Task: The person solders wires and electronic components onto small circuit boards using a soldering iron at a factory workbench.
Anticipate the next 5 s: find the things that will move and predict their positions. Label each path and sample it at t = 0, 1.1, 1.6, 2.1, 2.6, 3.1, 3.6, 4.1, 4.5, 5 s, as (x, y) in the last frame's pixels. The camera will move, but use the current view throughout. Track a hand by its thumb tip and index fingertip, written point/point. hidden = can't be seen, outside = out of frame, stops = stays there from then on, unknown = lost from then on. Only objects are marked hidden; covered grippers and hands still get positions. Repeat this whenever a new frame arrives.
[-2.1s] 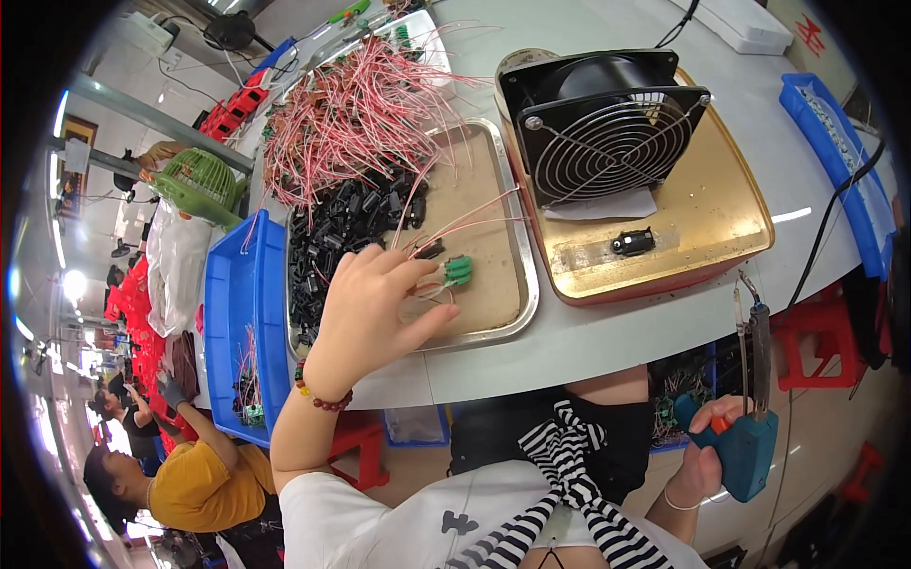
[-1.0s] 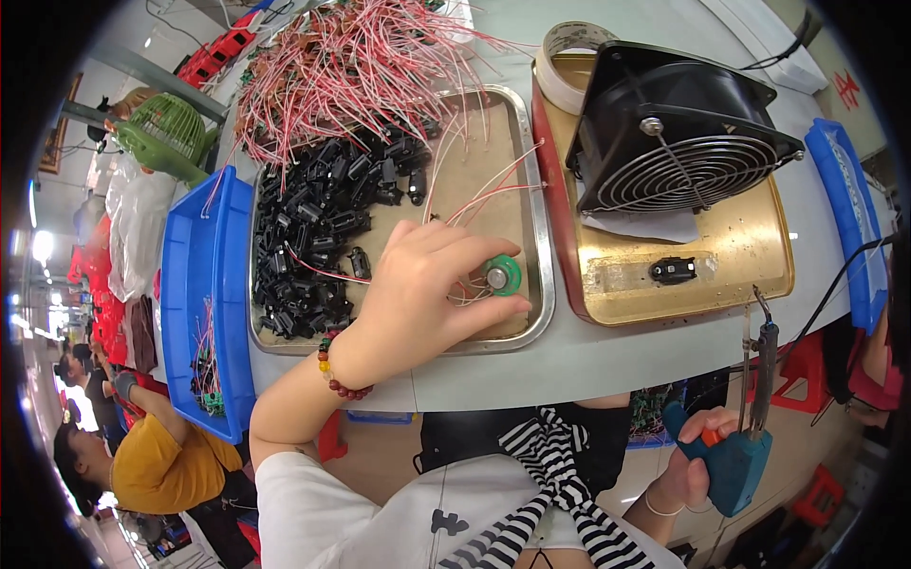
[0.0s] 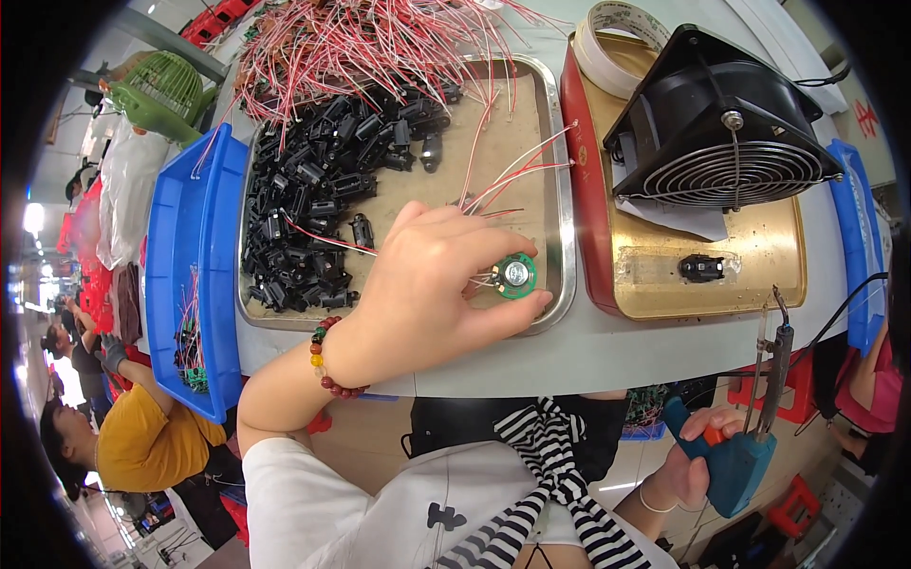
wired circuit board with green speaker: (512, 275) (364, 175) (389, 204) (414, 201) (428, 192) (304, 203) (514, 315) (515, 282) (492, 248) (478, 264)
wired circuit board with green speaker: (515, 277) (447, 213) stops
wired circuit board with green speaker: (507, 280) (399, 231) stops
left hand: (522, 298)/(524, 255) (390, 184)/(397, 139) (400, 216)/(409, 180) (420, 226)/(407, 205) (425, 222)/(410, 208) (279, 191)/(304, 196) (492, 304)/(502, 299) (503, 301)/(516, 297) (491, 263)/(507, 223) (461, 317)/(486, 270)

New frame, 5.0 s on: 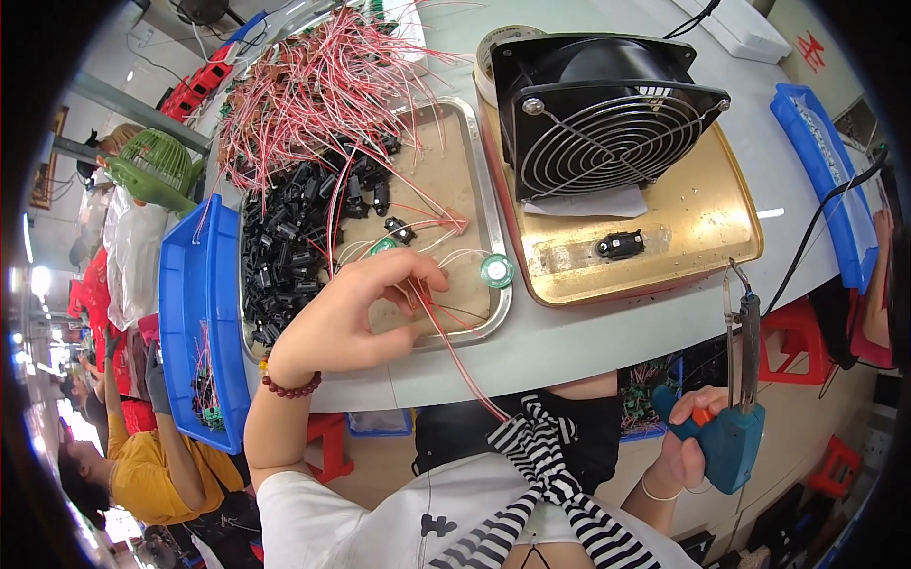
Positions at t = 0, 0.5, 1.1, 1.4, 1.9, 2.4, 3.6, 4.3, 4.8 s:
teal soldering gun: (733, 428) (735, 429) (734, 430) (730, 435) (678, 411) (673, 405) (728, 416) stops
wired circuit board with green speaker: (427, 284) (424, 272) (424, 262) (452, 244) (476, 262) (426, 230) (539, 258) (547, 262) (549, 248)
left hand: (420, 332)/(435, 289) (411, 285)/(417, 253) (409, 268)/(414, 233) (407, 251)/(417, 229) (428, 245)/(431, 216) (412, 215)/(417, 189) (569, 276)/(576, 271) (567, 270)/(568, 257) (586, 249)/(588, 237)
right hand: (688, 445)/(718, 403) (691, 447)/(721, 406) (689, 445)/(719, 405) (686, 447)/(706, 402) (657, 435)/(679, 391) (655, 436)/(674, 386) (678, 437)/(712, 394) stops

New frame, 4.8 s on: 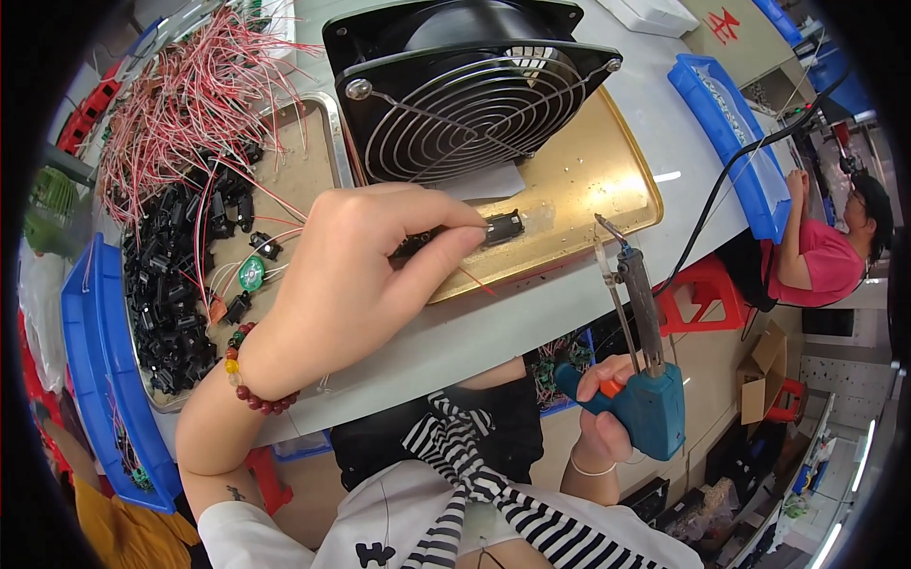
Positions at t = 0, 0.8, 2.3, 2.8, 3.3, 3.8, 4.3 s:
teal soldering gun: (649, 387) (621, 380) (633, 384) stops
wired circuit board with green speaker: (416, 246) (434, 250) (445, 242) (443, 241) (442, 242) (452, 227) (438, 204)
left hand: (457, 242)/(459, 227) (465, 235)/(465, 225) (468, 229)/(468, 221) (463, 229)/(463, 222) (462, 227)/(462, 221) (461, 269)/(469, 247) (442, 262)/(450, 236)
right hand: (599, 416)/(625, 366) (577, 412)/(579, 374) (588, 420)/(604, 359) stops

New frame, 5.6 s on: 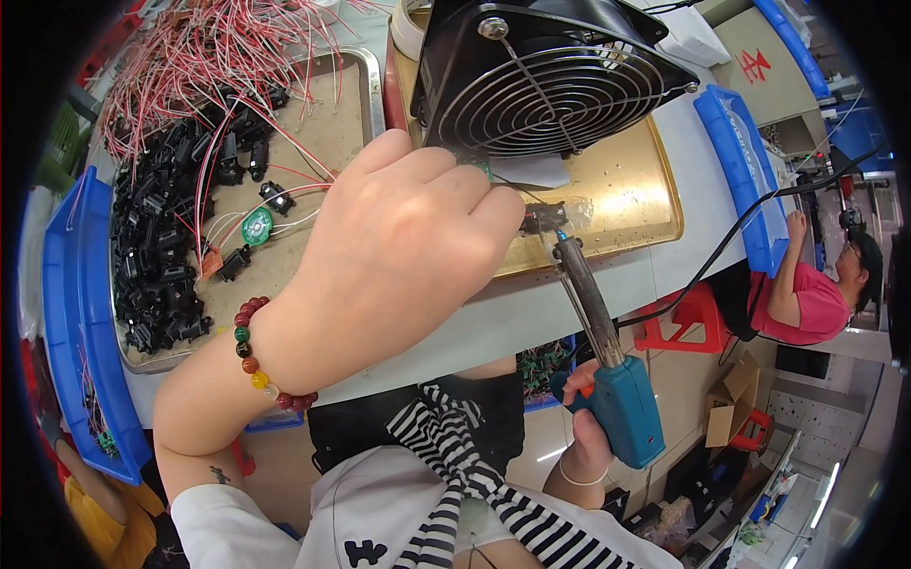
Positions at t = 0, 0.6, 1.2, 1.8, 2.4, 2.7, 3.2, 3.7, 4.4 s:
teal soldering gun: (619, 384) (637, 387) (639, 385) (640, 384) (637, 374) (653, 387) (661, 360) (654, 371) (658, 403)
wired circuit board with green speaker: (488, 176) (489, 176) (487, 175) (497, 229) (385, 211) (257, 201) hidden (106, 406) hidden
black plastic battery holder: (542, 218) (542, 218) (542, 218) (543, 217) (517, 239) (484, 265) hidden (93, 415) hidden
left hand: (477, 220)/(474, 219) (477, 221)/(476, 218) (475, 225)/(475, 217) (489, 267)/(488, 196) (488, 250)/(515, 226) (251, 247)/(276, 165) unknown
right hand: (581, 412)/(578, 381) (594, 419)/(611, 364) (598, 415)/(615, 360) (597, 415)/(615, 361) (591, 408)/(607, 352) (618, 408)/(631, 353) (617, 384)/(644, 330) (620, 393)/(642, 330) (618, 416)/(642, 374)

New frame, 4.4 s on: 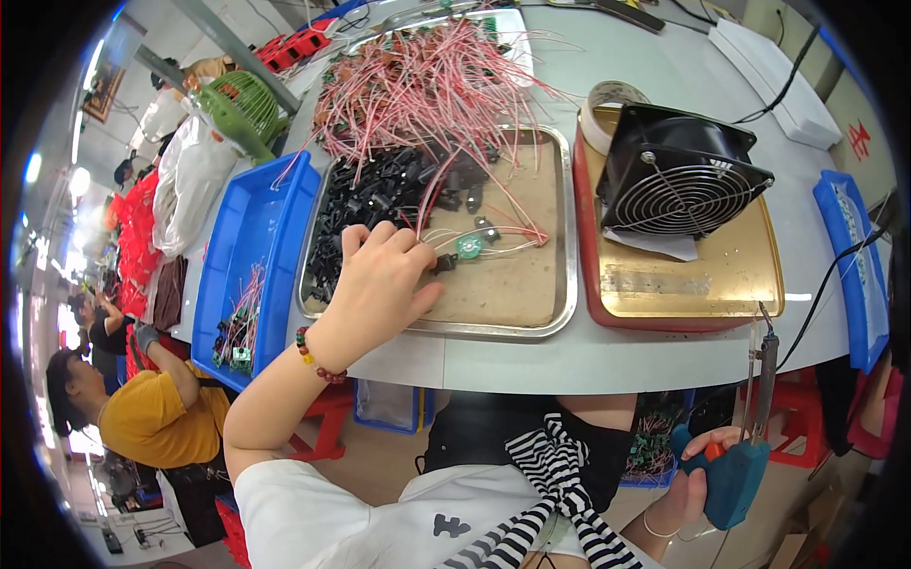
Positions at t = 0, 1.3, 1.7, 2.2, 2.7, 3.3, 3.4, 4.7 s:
black plastic battery holder: (441, 263) (607, 279) (624, 286) (618, 285) (618, 285) (618, 285) (618, 285) (667, 285)
black plastic battery holder: (487, 229) (487, 229) (487, 229) (481, 232) (491, 224) (490, 222) (491, 221) (657, 284)
left hand: (433, 282)/(432, 265) (595, 286)/(604, 265) (606, 290)/(619, 276) (463, 224)/(483, 217) (475, 220)/(486, 212) (483, 226)/(494, 217) (486, 222)/(497, 212) (646, 287)/(659, 271)

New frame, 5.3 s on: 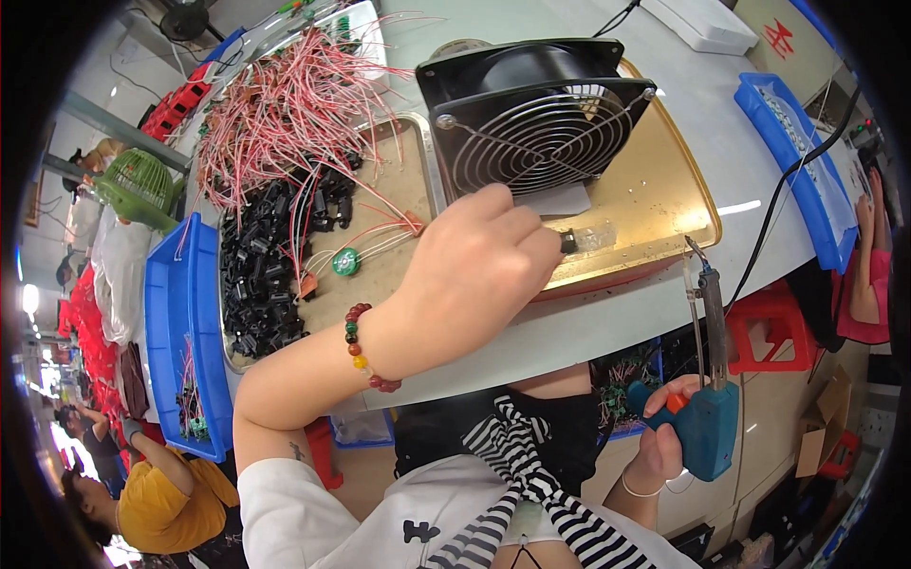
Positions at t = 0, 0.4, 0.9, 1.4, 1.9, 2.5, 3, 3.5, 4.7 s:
wired circuit board with green speaker: (347, 262) (341, 260) (343, 260) (344, 269) (372, 308) (390, 315) (404, 311) (408, 295) (417, 296)
wired circuit board with green speaker: (322, 276) hidden hidden hidden (337, 259) (326, 266) (315, 273) stops
left hand: (536, 261)/(535, 252) (367, 262)/(358, 247) (352, 278)/(344, 249) (355, 277)/(341, 257) (380, 321)/(378, 304) (425, 272)/(407, 241) (433, 278)/(397, 277) (407, 302)/(397, 295) (436, 311)/(420, 304)

